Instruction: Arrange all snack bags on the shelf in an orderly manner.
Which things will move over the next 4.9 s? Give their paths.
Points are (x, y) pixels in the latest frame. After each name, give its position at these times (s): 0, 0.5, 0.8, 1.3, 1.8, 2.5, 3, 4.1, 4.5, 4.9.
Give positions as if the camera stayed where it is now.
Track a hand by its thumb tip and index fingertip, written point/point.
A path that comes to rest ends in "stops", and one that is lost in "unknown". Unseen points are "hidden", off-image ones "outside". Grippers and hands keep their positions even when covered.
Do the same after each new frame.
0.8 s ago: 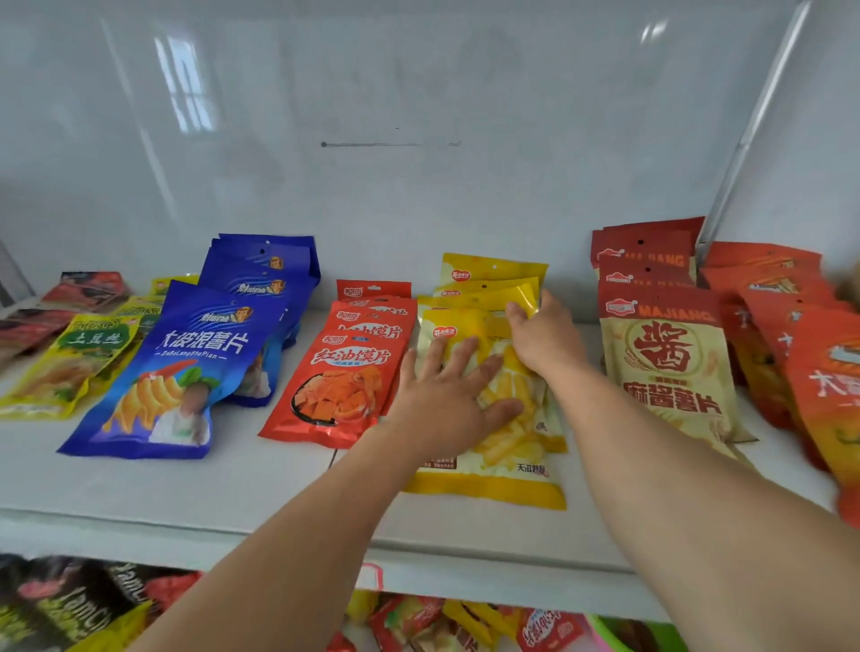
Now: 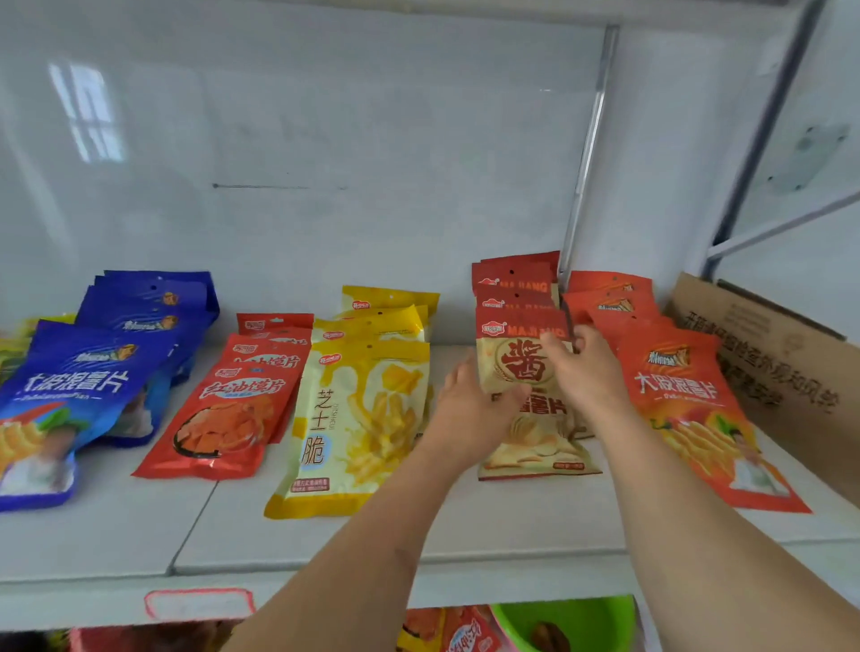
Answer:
stack of cream and red Majiang chip bags: (527, 376) (524, 388) (524, 387) (517, 397) (515, 395) (516, 398) (515, 402) (511, 404) (510, 391) (519, 390)
left hand: (521, 385)/(477, 358) (540, 372)/(500, 371) (538, 360)/(501, 358) (522, 364)/(491, 362) (517, 355)/(487, 354) (514, 351)/(490, 354) (513, 352)/(485, 358) (551, 408)/(503, 363) (549, 406)/(501, 363) (579, 387)/(525, 343)
right hand: (542, 328)/(570, 326) (534, 349)/(542, 356) (540, 315)/(555, 330) (520, 329)/(518, 344) (546, 323)/(538, 343) (575, 331)/(534, 348) (565, 331)/(528, 355) (476, 324)/(488, 319) (492, 301)/(503, 299) (619, 322)/(621, 309)

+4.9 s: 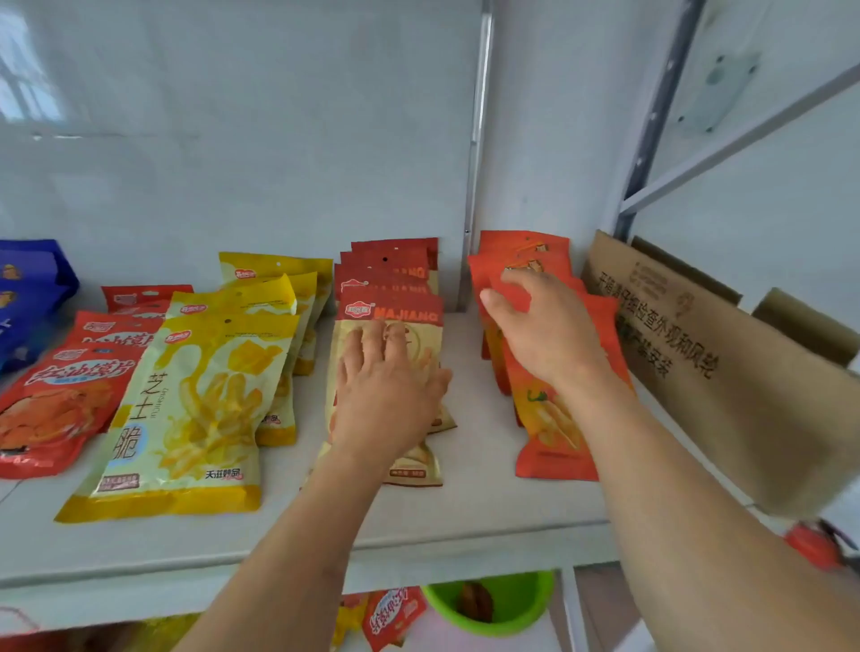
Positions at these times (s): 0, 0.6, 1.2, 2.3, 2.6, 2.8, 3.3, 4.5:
stack of orange wavy chip bags: (562, 366) (570, 377) (552, 373) (551, 381) (567, 380) (559, 381) (545, 378) (563, 373)
left hand: (444, 361)/(393, 313) (561, 340)/(526, 347) (534, 314)/(498, 319) (528, 299)/(467, 293) (593, 378)/(547, 341) (614, 398)/(557, 355) (593, 391)/(544, 343) (556, 335)/(522, 302)
right hand: (487, 288)/(501, 273) (579, 338)/(589, 334) (559, 297)/(563, 302) (561, 298)/(578, 295) (542, 273)/(573, 253) (525, 278)/(540, 263) (503, 286)/(505, 305) (534, 269)/(528, 280)

